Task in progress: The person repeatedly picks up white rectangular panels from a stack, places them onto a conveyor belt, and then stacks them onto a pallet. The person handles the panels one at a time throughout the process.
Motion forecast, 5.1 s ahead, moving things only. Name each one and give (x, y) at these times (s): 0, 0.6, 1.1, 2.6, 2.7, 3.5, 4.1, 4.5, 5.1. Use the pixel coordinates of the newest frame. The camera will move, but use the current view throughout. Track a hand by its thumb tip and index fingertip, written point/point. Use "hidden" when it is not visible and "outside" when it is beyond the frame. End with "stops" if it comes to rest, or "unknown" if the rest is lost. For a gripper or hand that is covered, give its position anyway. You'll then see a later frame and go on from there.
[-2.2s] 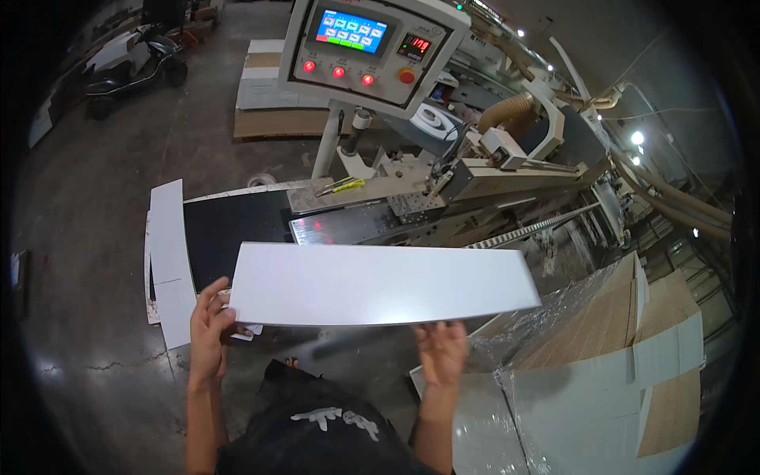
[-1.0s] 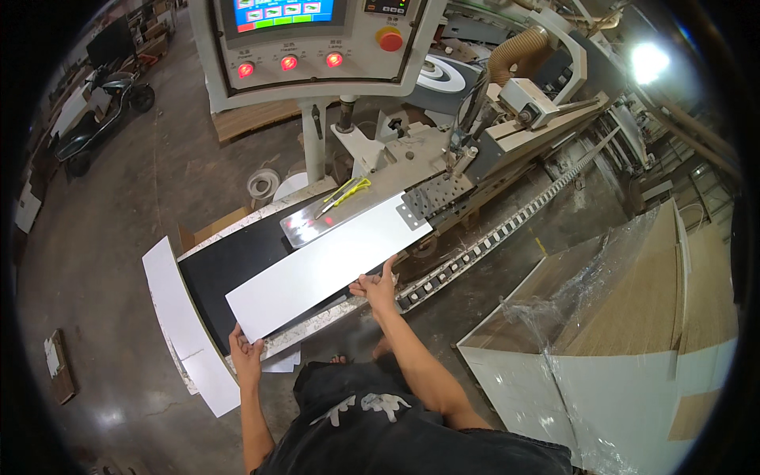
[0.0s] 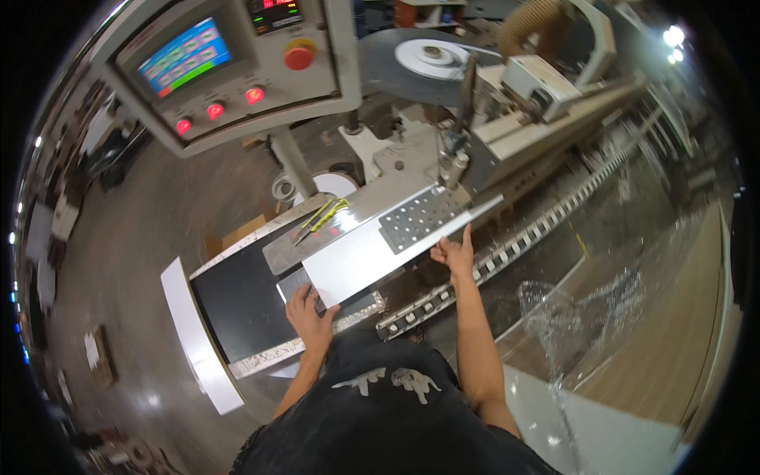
white rectangular panel: (386, 243) (447, 224) hidden hidden hidden hidden hidden hidden hidden
white rectangular panel: hidden hidden hidden hidden hidden (335, 345) (326, 294) (332, 281) (379, 255)
left hand: (337, 308)/(316, 293) (401, 270)/(379, 242) (625, 469)/(643, 469) unknown
right hand: (443, 239)/(469, 229) (444, 406)/(448, 400) (466, 413)/(468, 404) unknown

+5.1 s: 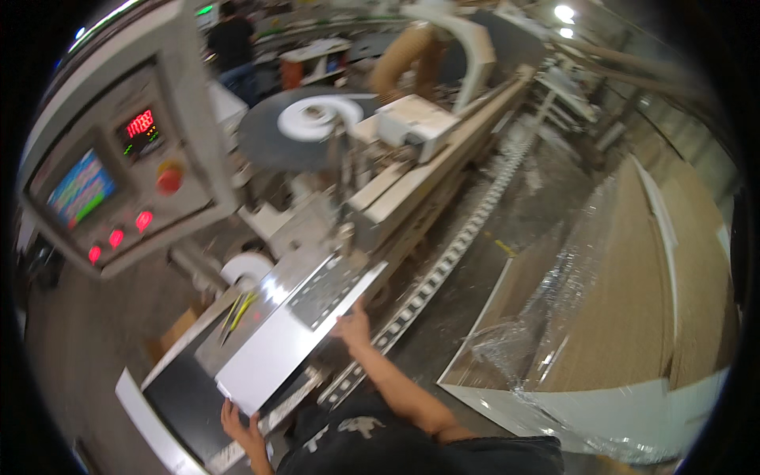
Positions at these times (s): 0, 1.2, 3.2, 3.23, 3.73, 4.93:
white rectangular panel: hidden hidden (288, 458) (280, 454) (250, 410) (284, 344)
left hand: (256, 413)/(238, 403) (510, 408)/(527, 381) outside outside (228, 462)/(204, 443) (246, 429)/(225, 417)
right hand: (338, 316)/(361, 296) (422, 432)/(433, 420) (347, 434)/(346, 417) (336, 428)/(334, 412) (289, 392)/(322, 358) (308, 350)/(338, 319)

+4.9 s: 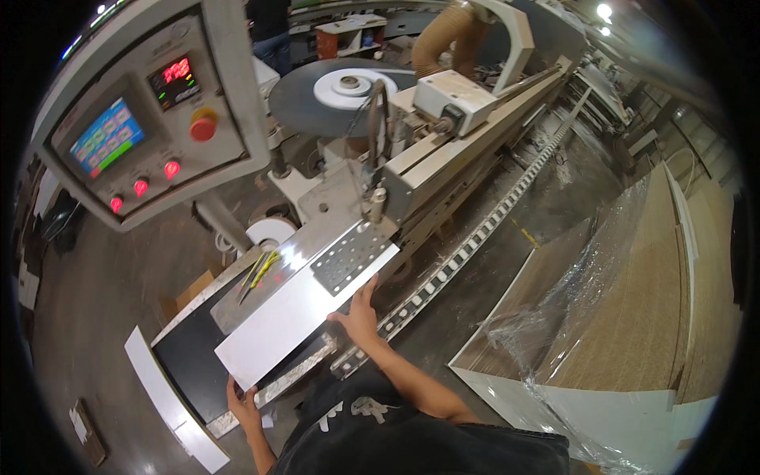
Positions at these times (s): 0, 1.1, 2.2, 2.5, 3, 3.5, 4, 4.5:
white rectangular panel: (306, 305) (375, 253) hidden hidden hidden hidden hidden hidden
white rectangular panel: hidden hidden hidden hidden hidden outside (287, 388) (276, 344)
left hand: (253, 390)/(233, 376) (330, 320)/(320, 297) unknown
right hand: (328, 316)/(363, 288) (337, 412)/(336, 412) (379, 448)/(380, 449) (383, 447)/(383, 447) unknown

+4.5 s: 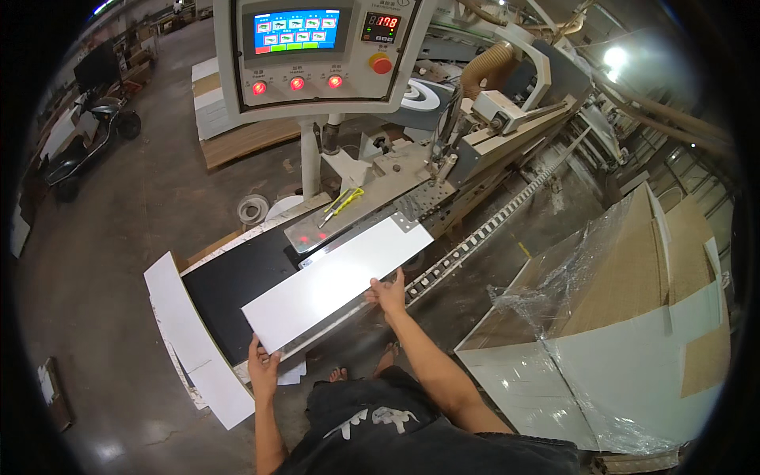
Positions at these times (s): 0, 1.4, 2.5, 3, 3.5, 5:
white rectangular panel: (337, 279) (401, 224) hidden hidden hidden hidden
white rectangular panel: hidden hidden (724, 313) (720, 298) (728, 304) (333, 280)
left hand: (278, 352)/(258, 334) (352, 280)/(335, 265) (686, 323)/(705, 316) (718, 296)/(720, 295) (722, 257)/(732, 248) (272, 354)/(250, 334)
right hand: (372, 278)/(396, 269) (434, 225)/(456, 218) (484, 397)/(491, 388) (494, 411)/(501, 404) (705, 380)/(706, 336) (370, 274)/(403, 261)

